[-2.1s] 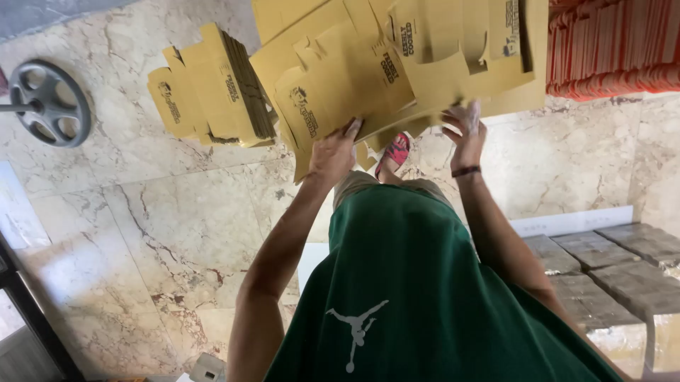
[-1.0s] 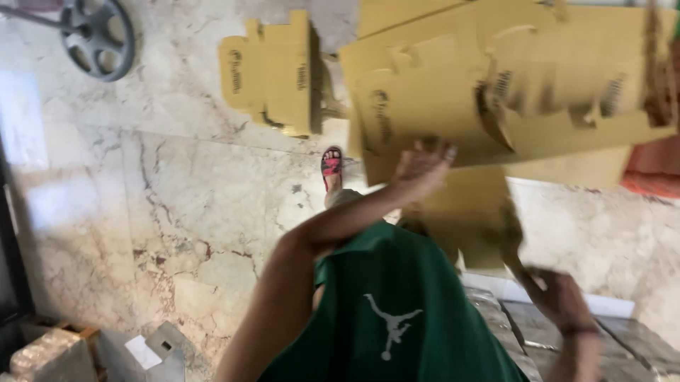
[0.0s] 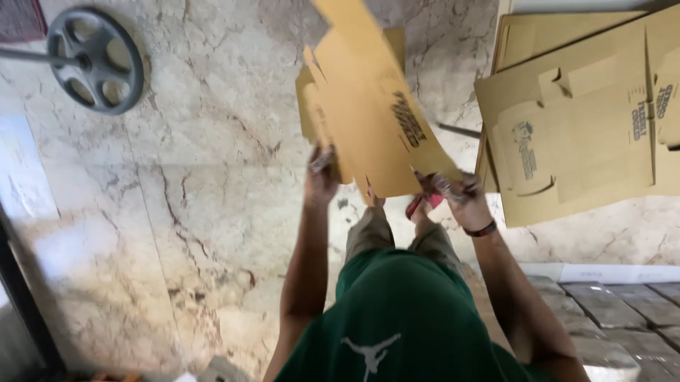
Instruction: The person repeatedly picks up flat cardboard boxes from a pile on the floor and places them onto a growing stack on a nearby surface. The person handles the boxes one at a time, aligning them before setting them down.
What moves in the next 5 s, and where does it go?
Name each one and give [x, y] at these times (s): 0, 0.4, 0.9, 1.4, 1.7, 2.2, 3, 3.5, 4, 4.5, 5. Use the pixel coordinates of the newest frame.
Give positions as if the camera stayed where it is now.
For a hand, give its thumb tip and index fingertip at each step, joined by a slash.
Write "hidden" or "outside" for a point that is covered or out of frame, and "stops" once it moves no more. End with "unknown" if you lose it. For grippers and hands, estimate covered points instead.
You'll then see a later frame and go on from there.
die-cut cardboard box blank: [367, 111] [358, 98] [355, 97] [372, 96] stops
die-cut cardboard sheet frame: [595, 122] [595, 122] [595, 122] [595, 122] [595, 122] [602, 116] [588, 115] [639, 115] [589, 111] [613, 119] [607, 118]
left hand: [334, 150]/[325, 134] [312, 122]/[297, 104] [310, 115]/[293, 104] [414, 119]/[397, 89] [566, 161]/[559, 124] [508, 207]/[481, 194] [507, 209]/[498, 198] [508, 207]/[504, 200] [500, 204]/[494, 194] [501, 204]/[497, 198] [502, 205]/[498, 200]
right hand: [437, 183]/[441, 187] [398, 151]/[400, 156] [389, 154]/[397, 171] [524, 224]/[515, 222] [591, 229]/[582, 226] [629, 206]/[615, 209] outside outside outside outside outside

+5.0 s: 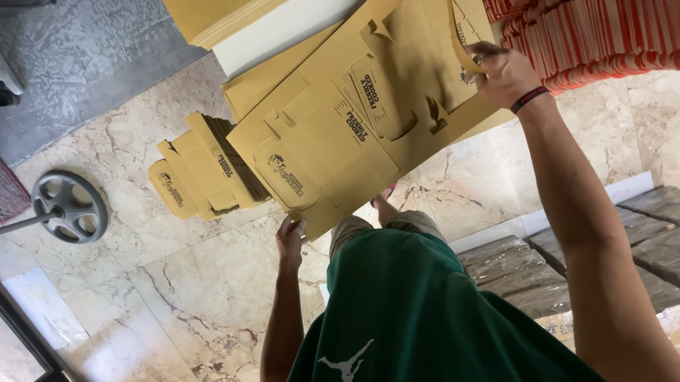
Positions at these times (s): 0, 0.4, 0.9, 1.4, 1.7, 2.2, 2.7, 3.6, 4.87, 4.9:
die-cut cardboard sheet frame: [364, 115] [366, 119] [361, 115] [364, 123] [366, 123] [363, 127] [363, 121] [360, 129] [366, 124] [367, 120]
left hand: [304, 220]/[302, 217] [304, 223]/[300, 214] [326, 195]/[297, 179] [351, 167]/[331, 127] [353, 159]/[334, 127] [341, 173]/[358, 137] [342, 166]/[359, 133] [334, 184]/[357, 154] [334, 176]/[354, 162] [331, 176]/[353, 161]
right hand: [482, 63]/[470, 57] [484, 114]/[498, 132] [389, 158]/[383, 157] [379, 168]/[379, 172] [383, 165]/[379, 174] [366, 186]/[364, 180] [360, 177]/[359, 175] [340, 193]/[354, 215] [339, 201]/[347, 190] [340, 203]/[348, 191]

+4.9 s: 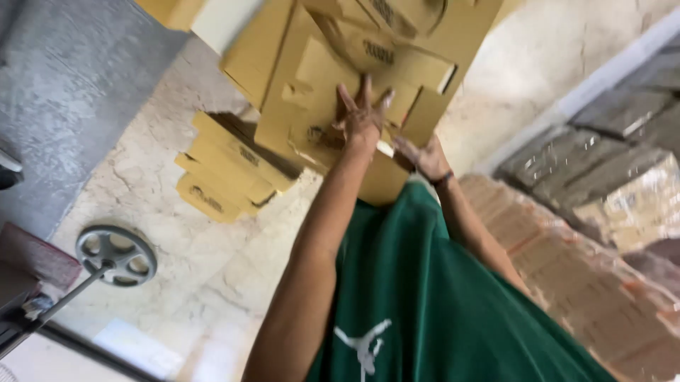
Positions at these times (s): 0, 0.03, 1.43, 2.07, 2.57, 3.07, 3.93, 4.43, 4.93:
die-cut cardboard sheet frame: [388, 48] [387, 43] [377, 26] [375, 24] outside outside outside outside outside
bunch of die-cut cardboard box blanks: [351, 101] [350, 92] outside stops
left hand: [378, 114]/[394, 90] [375, 116]/[393, 89] [339, 158]/[354, 169] [333, 171]/[332, 175] [265, 158]/[254, 147] [279, 135]/[260, 136] [230, 93]/[204, 80] outside outside
right hand: [395, 137]/[398, 123] [397, 139]/[400, 124] outside outside outside outside outside outside outside

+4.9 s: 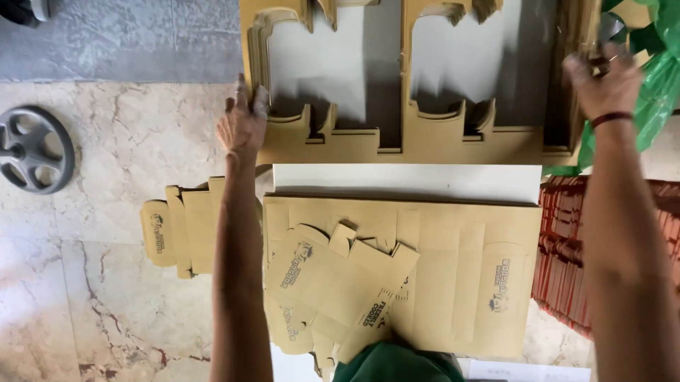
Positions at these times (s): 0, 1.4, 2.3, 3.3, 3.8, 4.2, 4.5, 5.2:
die-cut cardboard sheet frame: [409, 90] [406, 93] [380, 129] stops
bunch of die-cut cardboard box blanks: [338, 292] [338, 292] [342, 295] [342, 306] [335, 316] [333, 311] [333, 312] [386, 293]
left hand: [260, 93]/[232, 75] [271, 118]/[223, 99] [285, 271]/[274, 249] [304, 288]/[309, 248] [286, 326]/[258, 298] [285, 337]/[265, 312] [282, 347]/[269, 318] [291, 364]/[266, 340]
right hand: [590, 48]/[609, 39] [579, 130]/[603, 142] [388, 283]/[407, 263] [368, 268]/[400, 250] [379, 321]/[402, 301] [366, 340]/[380, 313] [371, 324]/[387, 308] [410, 317]/[415, 310]

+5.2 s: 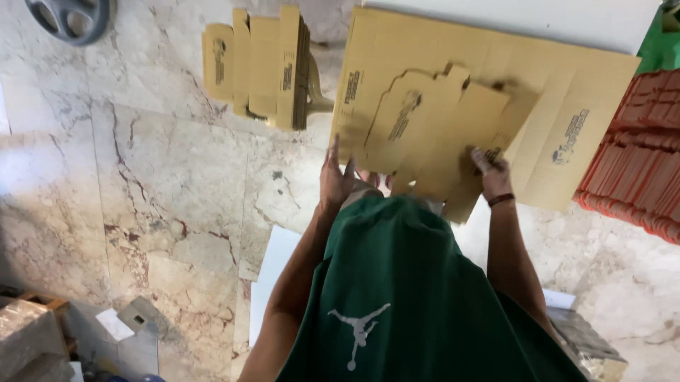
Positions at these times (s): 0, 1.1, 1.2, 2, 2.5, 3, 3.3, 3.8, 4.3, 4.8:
bunch of die-cut cardboard box blanks: [446, 136] [484, 105] [483, 102] [293, 86] [265, 70] [247, 62] [260, 69] [250, 61] stops
batch of printed cardboard sheets: [510, 85] [510, 85] [510, 85] [510, 85] [510, 85] [510, 85] [510, 85] [510, 85] [466, 109] [465, 115]
left hand: [356, 162]/[336, 135] [388, 115]/[374, 84] [382, 111]/[365, 79] [242, 99]/[223, 76] [215, 79]/[196, 55] [199, 71]/[177, 76] [258, 108]/[263, 117] [265, 118]/[264, 117] [336, 149]/[332, 133] [337, 139]/[337, 139]
right hand: [469, 155]/[472, 155] [519, 139]/[521, 132] [514, 141]/[521, 129] [313, 83]/[341, 79] [293, 77]/[313, 76] [261, 38]/[286, 32] [258, 38]/[272, 24] [242, 20]/[242, 11] [526, 165]/[537, 163] [544, 192]/[550, 193]

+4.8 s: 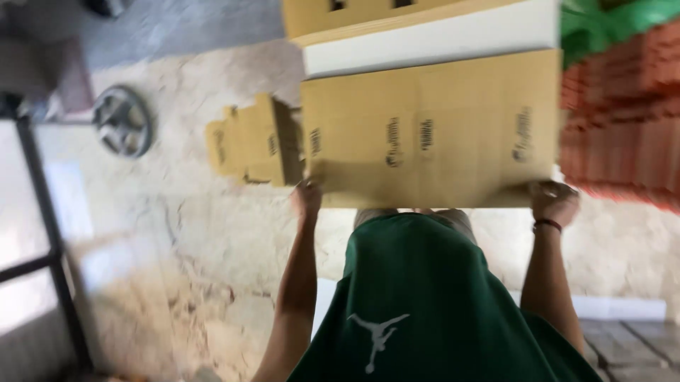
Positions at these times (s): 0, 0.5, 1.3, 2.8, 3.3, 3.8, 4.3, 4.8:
batch of printed cardboard sheets: [428, 133] [444, 139] [453, 141] [431, 134] [424, 131] [422, 123] [437, 129] [427, 117]
left hand: [318, 184]/[319, 184] [320, 94]/[320, 68] [323, 93]/[325, 71] [314, 172]/[318, 165] [314, 204]/[321, 197] [388, 191]/[392, 189] [387, 187]/[393, 185] [341, 179]/[351, 182]
right hand: [534, 182]/[541, 182] [549, 186]/[559, 188] [570, 187]/[568, 182] [552, 182]/[557, 179] [541, 178]/[558, 174] [545, 217]/[517, 226] [645, 196]/[586, 166] [529, 188]/[540, 166]

